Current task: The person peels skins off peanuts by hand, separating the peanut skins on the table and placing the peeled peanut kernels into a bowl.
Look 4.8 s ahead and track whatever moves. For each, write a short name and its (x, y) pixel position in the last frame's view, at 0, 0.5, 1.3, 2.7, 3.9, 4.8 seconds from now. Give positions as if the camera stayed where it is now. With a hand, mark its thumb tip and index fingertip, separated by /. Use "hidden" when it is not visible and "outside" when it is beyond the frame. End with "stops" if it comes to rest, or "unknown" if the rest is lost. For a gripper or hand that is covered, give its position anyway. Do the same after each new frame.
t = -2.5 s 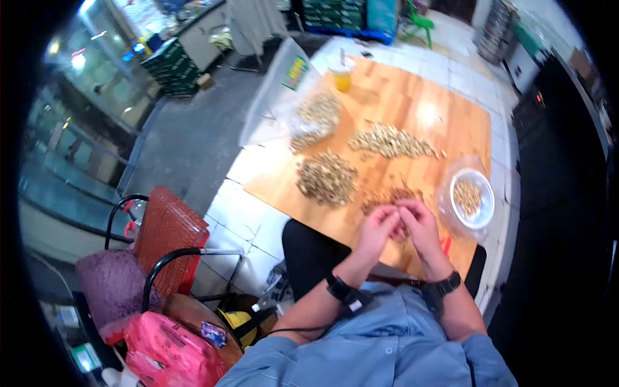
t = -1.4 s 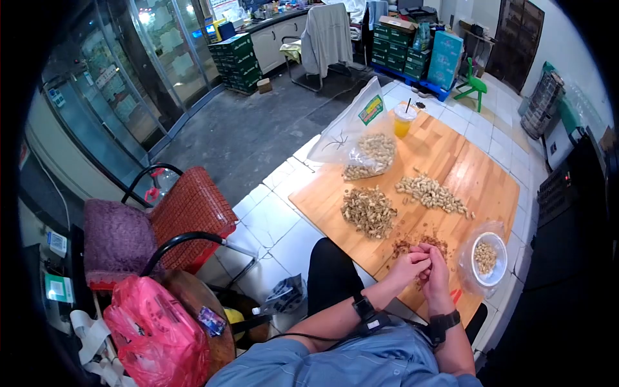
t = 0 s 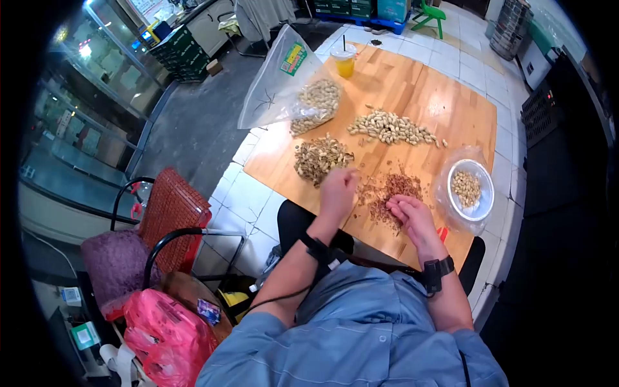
peanut in shell: hidden hidden hidden hidden (393, 166) (387, 195)
left hand: (355, 179)/(353, 173) (371, 184)/(373, 181) (369, 193)/(385, 193) (382, 201)/(390, 186) (376, 188)/(380, 178) (383, 197)/(387, 195)
right hand: (401, 204)/(395, 198) (401, 198)/(395, 197) (393, 197)/(390, 199) (466, 180)/(470, 179) (397, 168)/(395, 166) (397, 193)/(396, 188)

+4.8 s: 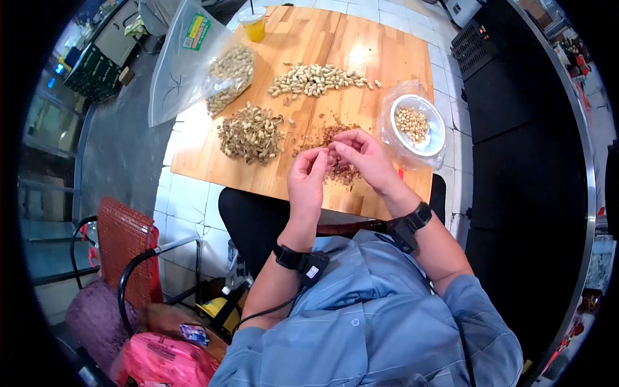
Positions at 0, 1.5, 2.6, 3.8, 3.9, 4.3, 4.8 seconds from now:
peanut in shell: (329, 149) hidden (350, 149) hidden hidden hidden hidden
left hand: (325, 152)/(329, 149) (359, 162)/(362, 165) (353, 152)/(349, 153) (335, 138)/(349, 140) (338, 137)/(357, 140) (334, 140)/(354, 138) (317, 142)/(340, 139)
right hand: (340, 144)/(337, 139) (369, 152)/(349, 155) (353, 152)/(341, 144) (351, 152)/(345, 151) (350, 153)/(345, 154) (348, 149)/(345, 153) (358, 139)/(350, 142)

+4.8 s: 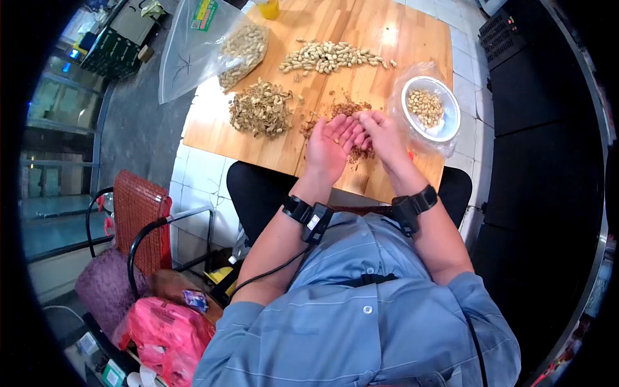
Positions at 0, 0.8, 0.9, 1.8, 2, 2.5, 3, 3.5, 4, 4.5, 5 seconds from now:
peanut in shell: hidden hidden hidden hidden hidden hidden hidden hidden hidden (366, 53) (358, 105)
peanut kernels: (337, 140) (333, 143) (332, 142) (346, 140) (343, 139) (365, 130) (387, 120) hidden hidden hidden hidden
left hand: (321, 119)/(345, 117) (332, 124)/(343, 123) (332, 122)/(343, 122) (334, 118)/(359, 119) (326, 119)/(350, 118) (334, 103)/(360, 102) (327, 100)/(347, 93) (332, 114)/(340, 108) (312, 114)/(318, 108) (312, 115)/(316, 109) (342, 108)/(348, 99)
right hand: (362, 118)/(355, 120) (364, 127)/(358, 128) (365, 127)/(359, 125) (354, 130)/(350, 132) (356, 126)/(351, 126) (371, 110)/(355, 114) (399, 102)/(379, 102) (433, 80)/(422, 78) (384, 63)/(387, 61) (365, 53)/(368, 53) (368, 101)/(357, 94)

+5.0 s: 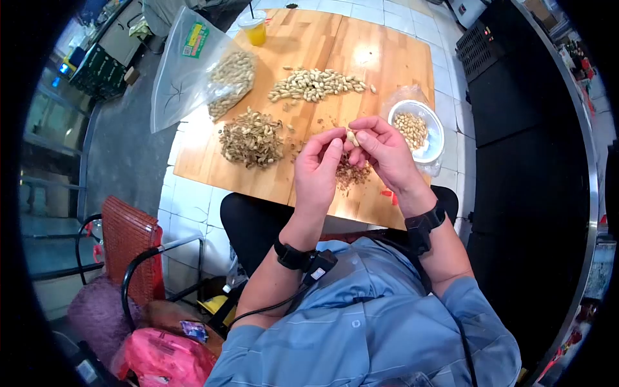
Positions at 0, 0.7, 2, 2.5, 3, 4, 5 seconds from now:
peanut in shell: (352, 137) (372, 163) (363, 167) (348, 162) (344, 155) hidden hidden
left hand: (338, 141)/(343, 132) (367, 166)/(370, 157) (363, 171)/(361, 167) (345, 159)/(346, 158) (338, 153)/(345, 153) (354, 163)/(358, 163) (344, 160)/(352, 160)
right hand: (362, 133)/(351, 126) (385, 163)/(377, 156) (370, 172)/(365, 164) (356, 165)/(353, 160) (346, 161)/(346, 159) (357, 145)/(339, 154) (356, 150)/(339, 148)

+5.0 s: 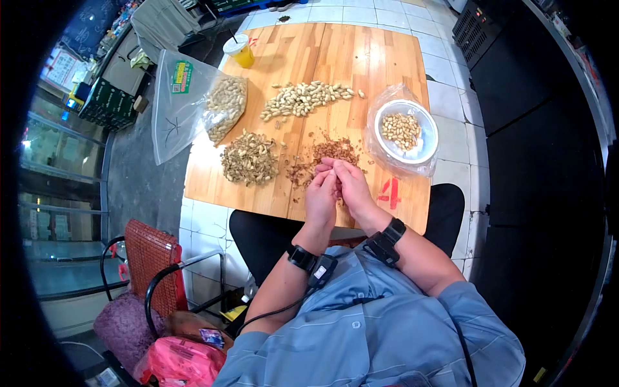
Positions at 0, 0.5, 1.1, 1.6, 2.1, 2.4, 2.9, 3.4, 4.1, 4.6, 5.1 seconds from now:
left hand: (331, 171)/(338, 171) (332, 167)/(335, 168) (333, 169)/(332, 165) (255, 150)/(253, 145) (291, 157)/(306, 156) (312, 166)/(325, 169) (320, 170)/(331, 166) (328, 169)/(335, 171) (326, 170)/(328, 173) (337, 176)/(335, 177) (311, 169)/(322, 171)
right hand: (338, 161)/(324, 161) (337, 168)/(327, 158) (338, 172)/(329, 161) (345, 164)/(338, 161) (335, 160)/(327, 159) (323, 169)/(321, 167) (329, 174)/(325, 174) (334, 169)/(331, 169) (345, 164)/(339, 162) (339, 166)/(325, 170) (358, 168)/(345, 153)

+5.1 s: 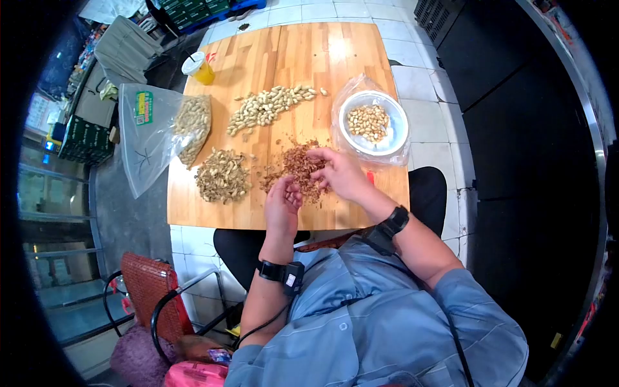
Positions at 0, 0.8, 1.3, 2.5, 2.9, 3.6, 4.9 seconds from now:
peanut kernels: (291, 196) hidden hidden (281, 186) hidden hidden hidden
left hand: (280, 179)/(292, 178) (267, 170)/(298, 160) (279, 171)/(301, 164) (257, 180)/(277, 165) (259, 178)/(284, 162) (277, 169)/(293, 159) (264, 185)/(266, 175)
right hand: (327, 170)/(311, 157) (296, 185)/(301, 181) (299, 185)/(300, 184) (306, 166)/(303, 159) (285, 188)/(289, 184) (315, 163)/(310, 164) (261, 124)/(263, 118)

